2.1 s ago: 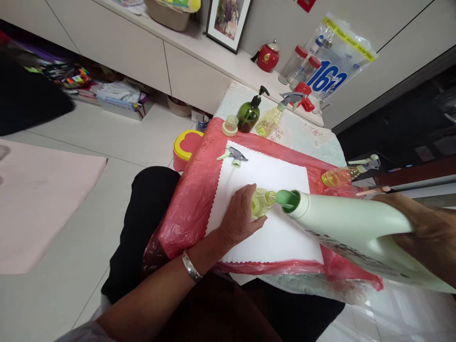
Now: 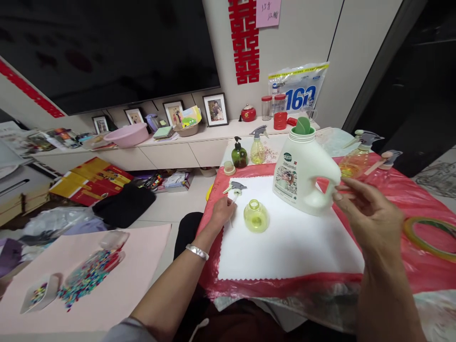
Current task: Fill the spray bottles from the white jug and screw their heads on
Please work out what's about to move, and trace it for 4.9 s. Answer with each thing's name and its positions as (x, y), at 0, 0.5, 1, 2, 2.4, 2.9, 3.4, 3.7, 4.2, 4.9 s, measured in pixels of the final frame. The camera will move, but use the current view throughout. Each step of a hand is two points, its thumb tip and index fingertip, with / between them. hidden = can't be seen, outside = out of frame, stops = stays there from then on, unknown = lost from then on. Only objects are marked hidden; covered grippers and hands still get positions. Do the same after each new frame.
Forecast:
clear yellow spray bottle: (256, 217) (256, 217) (256, 217) (262, 221) (269, 222) stops
grey and green trigger spray head: (236, 187) (262, 183) (290, 199) (382, 203) (325, 205) (280, 197) (281, 196) (283, 194) (277, 198) (272, 200)
left hand: (237, 206)/(233, 206) (250, 213)/(250, 215) (276, 231)/(278, 240) (271, 223)/(271, 212) (276, 223)/(278, 212) (273, 216)/(272, 204) (273, 215)/(271, 203) (274, 214)/(272, 202) (273, 214)/(271, 204) (268, 208)/(268, 201)
right hand: (332, 194)/(342, 178) (298, 209)/(292, 196) (300, 210)/(292, 203) (373, 206)/(376, 208) (327, 211)/(325, 210) (290, 203)/(287, 207) (291, 202)/(291, 208) (293, 201)/(289, 205) (286, 204)/(287, 212) (281, 207)/(286, 219)

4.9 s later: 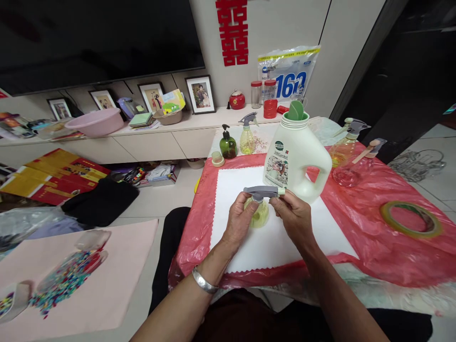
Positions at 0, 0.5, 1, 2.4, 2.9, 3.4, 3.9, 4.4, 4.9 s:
grey and green trigger spray head: (263, 192) (258, 192) (259, 194) (256, 195) (252, 196) (259, 196) (251, 197) (258, 197) (251, 198)
right hand: (273, 199)/(277, 211) (266, 200)/(268, 198) (258, 202)/(261, 197) (257, 202)/(254, 195) (252, 206)/(259, 199) (259, 200)/(251, 191) (253, 205)/(257, 198) (257, 204)/(253, 197) (252, 207)/(255, 198)

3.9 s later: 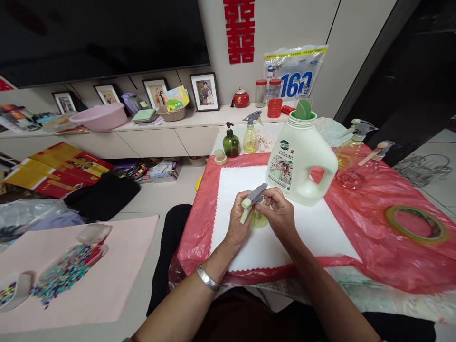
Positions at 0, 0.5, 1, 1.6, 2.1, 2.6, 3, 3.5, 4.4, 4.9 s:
grey and green trigger spray head: (254, 196) (262, 196) (254, 197) (255, 197) (260, 196) (257, 197) (259, 197) (258, 197) (257, 197) (302, 189)
left hand: (256, 203)/(254, 194) (254, 198)/(258, 196) (258, 203)/(255, 196) (255, 199)/(255, 195) (258, 200)/(257, 196) (254, 201)/(252, 198) (254, 199)/(252, 200) (254, 198)/(248, 196) (252, 199)/(248, 193) (232, 222)/(241, 217)
right hand: (256, 204)/(260, 197) (261, 204)/(257, 196) (255, 206)/(258, 198) (256, 205)/(258, 196) (262, 202)/(254, 195) (257, 206)/(258, 197) (260, 204)/(256, 197) (257, 204)/(254, 195) (255, 204)/(255, 195) (285, 198)/(289, 197)

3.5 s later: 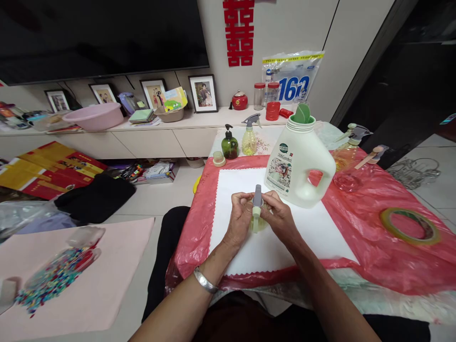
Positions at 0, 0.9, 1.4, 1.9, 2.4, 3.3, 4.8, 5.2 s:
clear yellow spray bottle: (257, 221) (256, 220) (267, 213) (356, 220) (372, 196) stops
grey and green trigger spray head: (257, 199) (256, 199) (300, 192) (420, 202) (406, 170) (392, 174) stops
clear yellow spray bottle: (249, 143) (249, 143) (249, 143) (249, 143) (249, 143) (249, 143) hidden (243, 216)
grey and green trigger spray head: (252, 120) (252, 120) (252, 120) (252, 120) (252, 120) (252, 120) hidden (244, 193)
left hand: (254, 201)/(248, 198) (252, 201)/(247, 195) (231, 225)/(240, 220) (232, 224)/(239, 219) (233, 225)/(239, 219) (231, 221)/(239, 213) unknown
right hand: (257, 207)/(253, 197) (255, 207)/(255, 197) (284, 201)/(288, 200) (390, 212)/(397, 208) (394, 175)/(402, 185) (354, 185)/(347, 187) (353, 198)/(352, 202) (261, 223)/(256, 206)

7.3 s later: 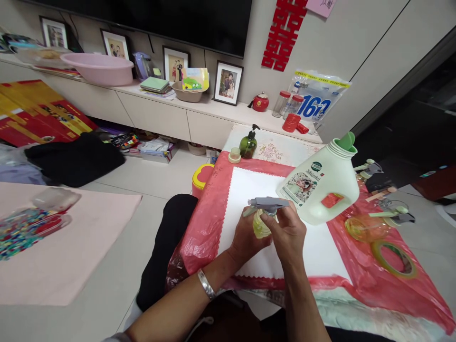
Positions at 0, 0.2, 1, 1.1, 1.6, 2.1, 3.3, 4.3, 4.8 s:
white detergent jug with green spout: (322, 185) (322, 185) (322, 185) (322, 185) (322, 185) (322, 185) (329, 201) (340, 223) (348, 238)
clear yellow spray bottle: (261, 224) (262, 224) (262, 224) (265, 223) (258, 213) (249, 203) (251, 204) stops
grey and green trigger spray head: (268, 202) (267, 203) (273, 211) (294, 209) (320, 207) (271, 224) stops
left hand: (275, 231)/(271, 213) (274, 234)/(270, 212) (274, 235)/(264, 206) (273, 236)/(263, 206) (268, 225)/(250, 197) (256, 213)/(243, 189) (255, 214)/(245, 190) stops

